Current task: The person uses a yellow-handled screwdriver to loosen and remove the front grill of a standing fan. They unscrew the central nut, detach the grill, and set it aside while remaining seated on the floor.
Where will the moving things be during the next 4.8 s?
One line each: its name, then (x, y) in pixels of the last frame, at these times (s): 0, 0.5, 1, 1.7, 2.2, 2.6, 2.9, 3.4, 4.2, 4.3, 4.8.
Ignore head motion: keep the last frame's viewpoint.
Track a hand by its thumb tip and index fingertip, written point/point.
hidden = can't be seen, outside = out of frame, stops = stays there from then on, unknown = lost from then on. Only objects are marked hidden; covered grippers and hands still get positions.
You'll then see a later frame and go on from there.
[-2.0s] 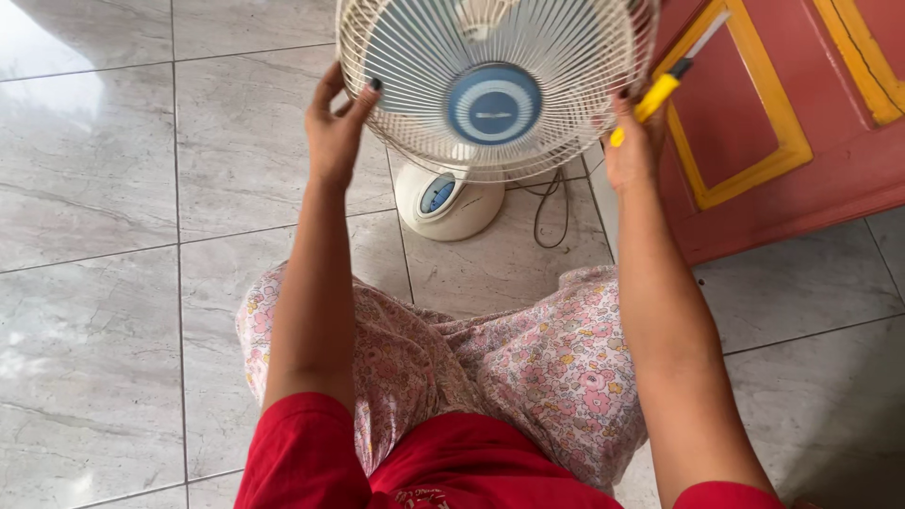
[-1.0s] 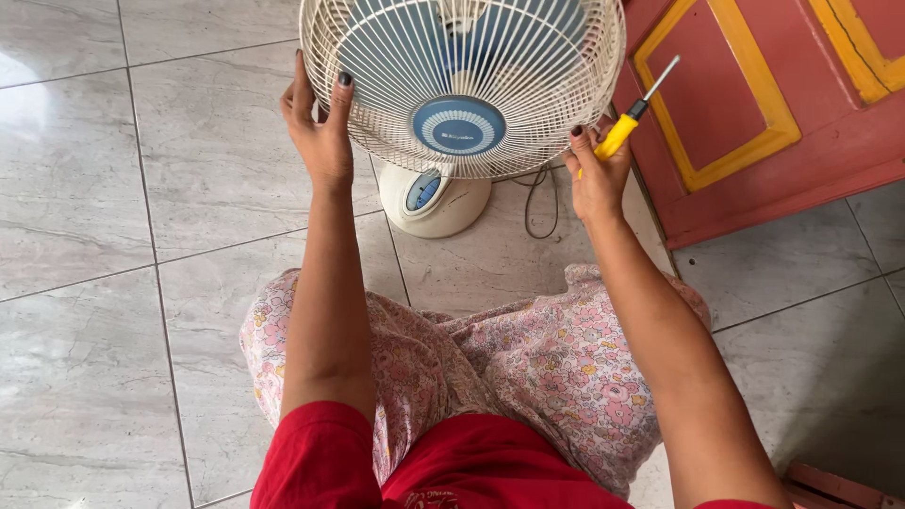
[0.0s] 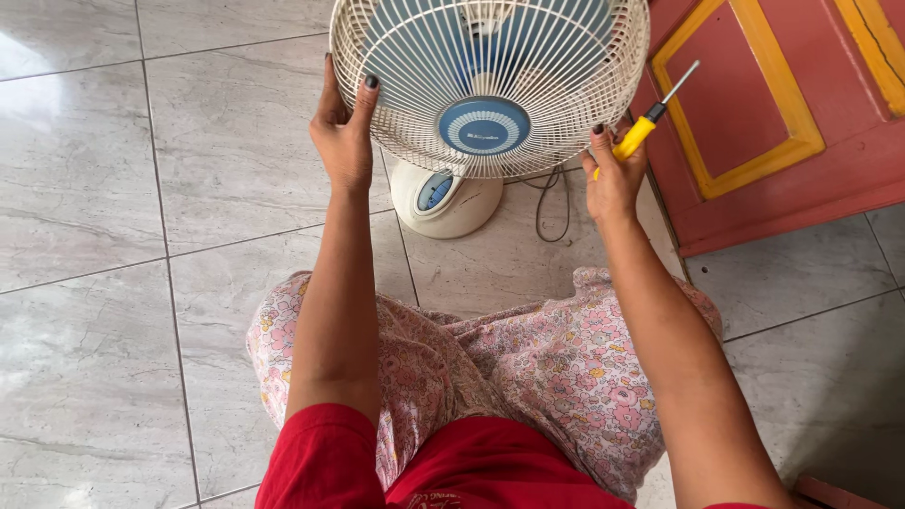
yellow-handled screwdriver: (648, 120) (650, 123) (644, 125) (635, 123) (640, 124) (639, 125) (638, 124) (648, 116) (647, 114) (646, 113) (626, 113)
left hand: (375, 86)/(335, 65) (381, 79)/(338, 52) (383, 82)/(338, 57) (377, 88)/(335, 66) (379, 89)/(335, 63) (382, 94)/(324, 71) (381, 95)/(332, 72) (377, 98)/(337, 79) (380, 97)/(337, 81) (377, 98)/(335, 82) (416, 179)/(455, 180)
right hand: (597, 130)/(612, 126) (600, 132)/(615, 128) (592, 136)/(608, 133) (586, 135)/(603, 119) (593, 144)/(610, 127) (591, 145)/(609, 132) (589, 144)/(608, 132) (589, 137)/(618, 120) (594, 135)/(612, 124) (592, 136)/(608, 120) (581, 149)/(594, 126)

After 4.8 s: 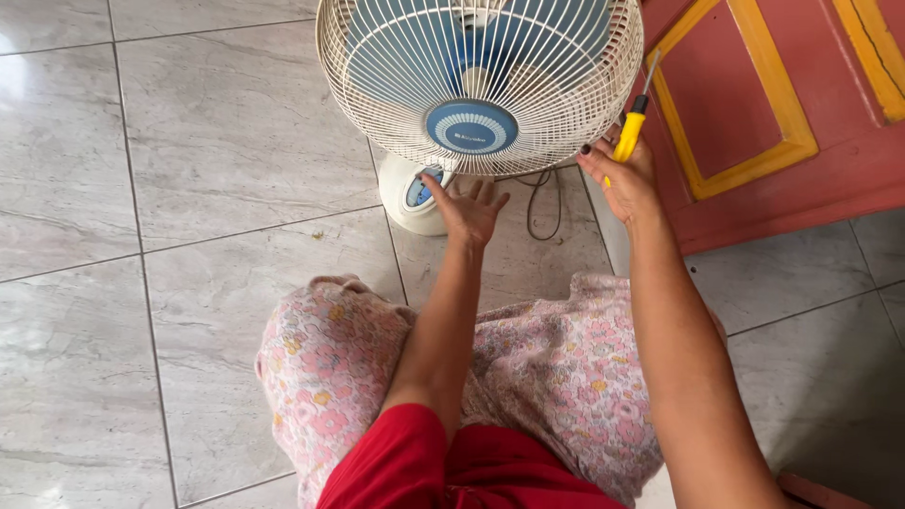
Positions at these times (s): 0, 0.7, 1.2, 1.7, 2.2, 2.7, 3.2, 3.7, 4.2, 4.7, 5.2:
yellow-handled screwdriver: (635, 117) (567, 156) (558, 157) (558, 154) (558, 152) (561, 152) (561, 154) (575, 134) (585, 131) stops
white front fan grill with blue center: (474, 99) (455, 105) (453, 106) (457, 105) (451, 101) (452, 97) (452, 98) (446, 102) (447, 99) (456, 98) (462, 98)
white standing fan with blue blades: (465, 110) (452, 114) (451, 113) (454, 113) (447, 109) (448, 109) (448, 108) (442, 109) (444, 109) (448, 106) (454, 107)
left hand: (420, 179)/(455, 180) (426, 170)/(481, 162) (431, 170)/(478, 161) (432, 169)/(480, 159) (431, 168)/(477, 144) (442, 165)/(472, 159) (443, 166)/(472, 159) (433, 166)/(468, 144) (438, 166)/(468, 157) (431, 165)/(449, 153) (444, 160)/(451, 153)
right hand: (589, 152)/(602, 129) (534, 158)/(552, 138) (523, 162)/(545, 130) (524, 155)/(545, 131) (519, 164)/(541, 128) (516, 160)/(543, 132) (517, 160)/(542, 133) (522, 158)/(556, 120) (529, 151)/(559, 138) (534, 151)/(563, 119) (535, 155)/(561, 126)

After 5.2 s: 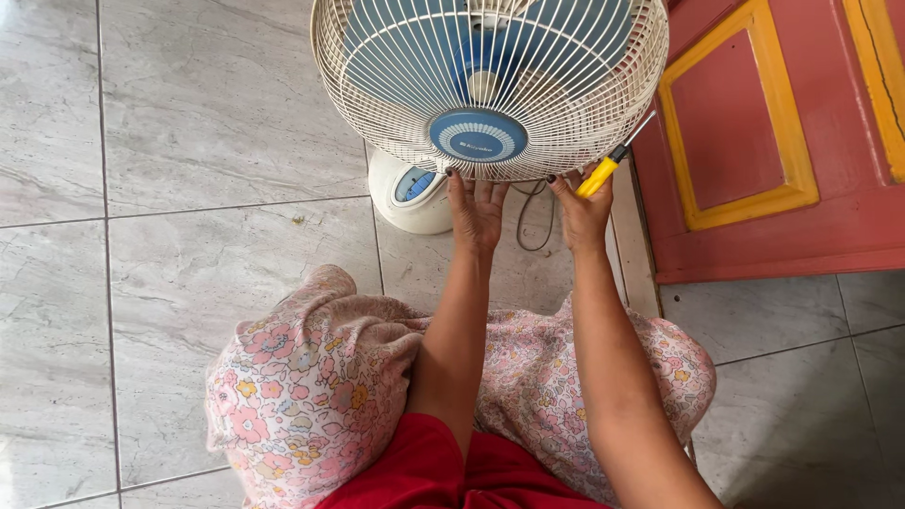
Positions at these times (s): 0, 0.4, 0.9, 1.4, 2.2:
yellow-handled screwdriver: (609, 164) (588, 173) (566, 184) (568, 184) (712, 134)
white front fan grill with blue center: (481, 105) (485, 107) (472, 113) (477, 114) (520, 115)
white standing fan with blue blades: (470, 113) (472, 115) (464, 117) (468, 117) (500, 121)
left hand: (452, 173)/(458, 161) (463, 176)/(456, 167) (450, 181)/(482, 159) (456, 178)/(486, 156) (338, 110)/(315, 75)
right hand: (552, 180)/(584, 154) (539, 188)/(571, 152) (520, 189)/(549, 154) (523, 189)/(553, 153) (650, 139)/(691, 112)

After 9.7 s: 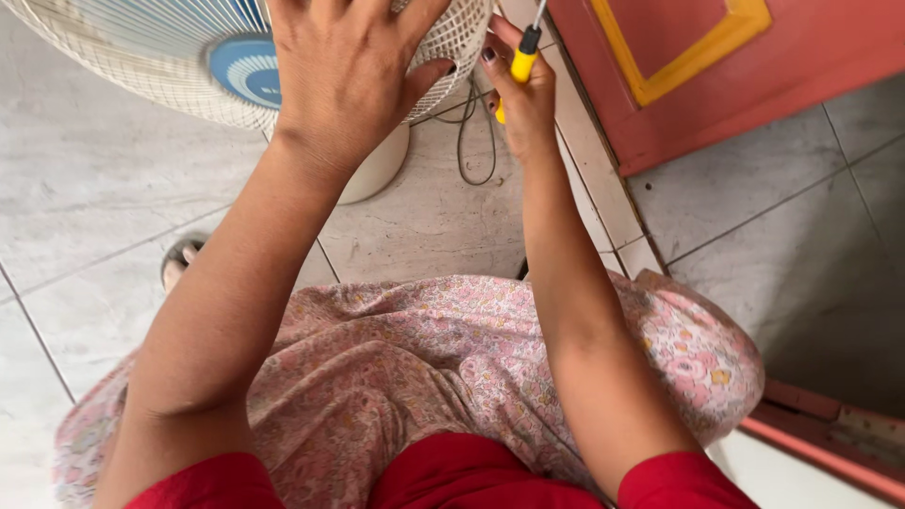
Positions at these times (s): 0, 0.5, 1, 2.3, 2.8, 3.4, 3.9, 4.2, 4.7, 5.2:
yellow-handled screwdriver: (526, 54) (534, 51) (539, 47) (501, 111) (498, 110) (496, 112) (488, 110) (490, 110) (503, 108) (491, 117)
white front fan grill with blue center: (262, 49) (265, 68) (286, 75) (360, 69) (362, 64) (376, 57) (366, 62) (363, 61) (378, 55) (378, 63)
white standing fan with blue blades: (332, 78) (318, 90) (330, 92) (352, 95) (351, 89) (364, 85) (357, 89) (357, 90) (364, 83) (364, 84)
left hand: (435, 55)/outside (429, 72)/outside unknown
right hand: (487, 53)/(495, 18) (494, 57)/(493, 31) (501, 56)/(504, 35) (475, 97)/(488, 82) (468, 106)/(481, 92) (469, 103)/(476, 95) (457, 101)/(468, 93) (460, 100)/(468, 88) (486, 99)/(483, 92) (497, 78)/(467, 71)

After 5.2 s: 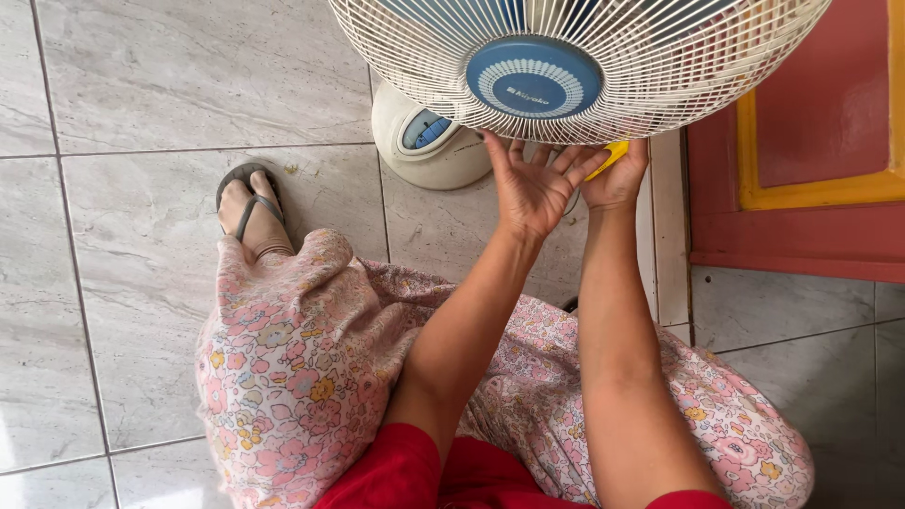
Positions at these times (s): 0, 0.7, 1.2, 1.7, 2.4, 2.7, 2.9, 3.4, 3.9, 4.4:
yellow-handled screwdriver: (614, 151) (613, 141) (606, 151) (647, 155) (631, 161) (627, 159) (619, 166) (610, 184) (616, 194) (609, 176)
white front fan grill with blue center: (540, 59) (544, 57) (537, 61) (540, 55) (512, 52) (511, 50) (505, 52) (497, 44) (488, 34) (451, 25)
white standing fan with blue blades: (516, 73) (513, 72) (512, 70) (510, 64) (490, 63) (488, 63) (485, 63) (489, 61) (481, 54) (450, 50)
left hand: (485, 133)/(524, 121) (493, 138)/(525, 128) (472, 142)/(522, 136) (473, 137)/(535, 129) (469, 135)/(554, 121) (471, 134)/(553, 123) (470, 133)/(552, 128) (473, 139)/(548, 136) (467, 137)/(548, 135) (443, 136)/(528, 115)
right hand: (638, 118)/(610, 100) (644, 109)/(606, 94) (636, 116)/(608, 100) (644, 129)/(633, 124) (626, 124)/(624, 131) (626, 126)/(625, 133) (621, 135)/(618, 139) (610, 152)/(607, 161) (617, 164)/(608, 165) (601, 190)/(610, 159)

